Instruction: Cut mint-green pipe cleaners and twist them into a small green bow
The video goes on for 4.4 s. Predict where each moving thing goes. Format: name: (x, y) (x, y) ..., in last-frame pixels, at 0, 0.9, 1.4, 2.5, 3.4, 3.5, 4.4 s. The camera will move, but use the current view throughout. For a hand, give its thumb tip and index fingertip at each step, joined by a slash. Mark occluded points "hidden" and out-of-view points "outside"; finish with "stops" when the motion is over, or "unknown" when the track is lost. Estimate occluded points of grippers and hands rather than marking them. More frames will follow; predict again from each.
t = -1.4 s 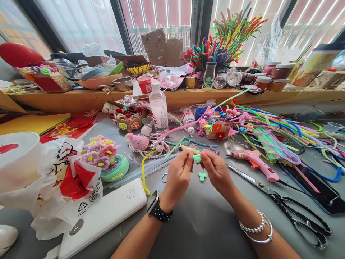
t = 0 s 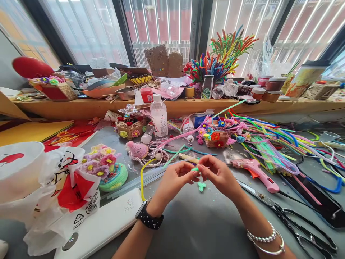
small twisted mint-green pipe cleaner piece: (202, 186) (202, 186) (202, 186) (202, 186) (206, 160) (203, 161) hidden
left hand: (200, 172)/(199, 173) (193, 168)/(193, 176) (192, 168)/(190, 174) (201, 176)/(205, 181) (199, 171)/(198, 169) (199, 170)/(195, 165) (198, 169)/(198, 165)
right hand: (198, 167)/(199, 169) (197, 173)/(195, 177) (195, 171)/(193, 179) (197, 171)/(200, 175) (209, 156)/(206, 156) (206, 158)/(204, 159) (202, 161)/(197, 164)

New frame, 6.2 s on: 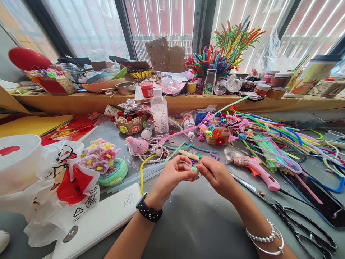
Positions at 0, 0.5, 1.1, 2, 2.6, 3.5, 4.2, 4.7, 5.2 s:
small mint-green pipe cleaner bow: (194, 169) (196, 167) (196, 165) (196, 170) (200, 163) (196, 156) (201, 161) (198, 166) (191, 177)
left hand: (200, 173)/(191, 164) (198, 171)/(191, 163) (199, 170)/(194, 160) (199, 164)/(199, 171) (199, 163)/(196, 172) (195, 159)/(194, 169) (202, 163)/(197, 173) (195, 159)/(199, 171) (176, 148)/(181, 158)
right hand: (197, 165)/(202, 176) (202, 160)/(202, 172) (200, 161)/(204, 172) (198, 162)/(201, 172) (210, 151)/(209, 166) (201, 160)/(196, 164) (206, 154)/(209, 169) (202, 158)/(205, 174) (192, 167)/(196, 181)

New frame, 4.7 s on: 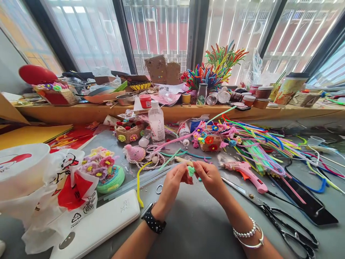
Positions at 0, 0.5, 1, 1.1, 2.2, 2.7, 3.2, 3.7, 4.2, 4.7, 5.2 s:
small mint-green pipe cleaner bow: (191, 170) (185, 182) (191, 176) stops
long mint-green pipe cleaner: (221, 114) (221, 114) (221, 114) (221, 114) (221, 114) (221, 114) (221, 114) (221, 114) (221, 114) (213, 110) (224, 112)
left hand: (188, 163)/(191, 175) (171, 154)/(176, 163) (167, 164)/(170, 161) (170, 164)/(173, 161) (182, 155)/(181, 159) (178, 149)/(176, 157) (166, 157)/(165, 157) (161, 156)/(163, 150) (175, 160)/(180, 154) (171, 164)/(176, 157) (178, 142)/(182, 139)
right hand: (194, 163)/(197, 178) (186, 172)/(190, 185) (210, 155)/(205, 152) (218, 152)/(213, 148) (211, 149)/(207, 152) (215, 153)/(212, 156) (251, 146)/(250, 148) (216, 146)/(216, 149) (225, 109)/(227, 111) (228, 93)/(223, 96) (276, 100)/(262, 100)

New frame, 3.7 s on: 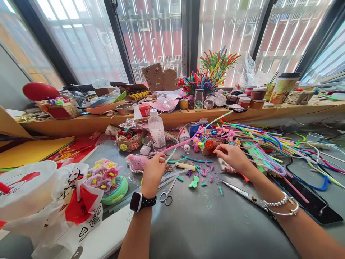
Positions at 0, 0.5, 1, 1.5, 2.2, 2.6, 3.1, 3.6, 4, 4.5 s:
long mint-green pipe cleaner: (219, 118) (219, 118) (211, 115) (220, 119) (210, 150) (200, 143) (192, 153) (192, 157) (189, 160) (189, 161)
left hand: (163, 164)/(165, 157) (177, 167)/(182, 160) (173, 171)/(178, 163) (179, 150)/(183, 146) (184, 152)/(190, 154) (188, 155)/(187, 154) (184, 153)/(179, 144) (182, 154)/(181, 154) stops
right hand: (216, 150)/(216, 154) (222, 114)/(224, 115) (223, 99)/(219, 102) (266, 107)/(254, 108) (226, 143)/(221, 144) (210, 153)/(203, 156) (206, 158)/(200, 155) (203, 161)/(198, 163) (195, 167)/(194, 171) (198, 162)/(194, 175)

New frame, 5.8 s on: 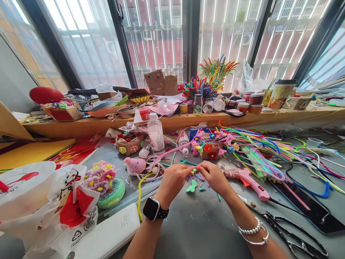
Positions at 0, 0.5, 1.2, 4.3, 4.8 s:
long mint-green pipe cleaner: (194, 171) (190, 171) (194, 168) (176, 183) (176, 183)
left hand: (190, 172)/(195, 170) (185, 169)/(189, 171) (183, 169)/(187, 170) unknown
right hand: (195, 167)/(195, 174) (194, 167)/(195, 180) (201, 162)/(204, 175) (190, 174)/(190, 187) (190, 175)/(190, 188)

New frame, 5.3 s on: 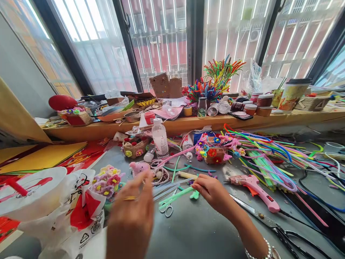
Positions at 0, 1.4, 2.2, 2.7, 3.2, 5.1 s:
long mint-green pipe cleaner: (177, 196) (209, 190) (209, 194) (207, 191) (207, 191) (189, 171)
large black-handled scissors: (277, 231) (277, 231) (277, 231) (277, 231) (277, 231) (251, 233)
left hand: (150, 204)/(153, 180) (211, 192)/(216, 202) (215, 204)/(216, 211) (210, 202)/(215, 207) (208, 200)/(213, 205) (195, 179)/(197, 175)
right hand: (193, 183)/(194, 194) (210, 165)/(208, 169) (214, 162)/(214, 165) (217, 161)/(209, 161) (221, 162)/(213, 162) outside

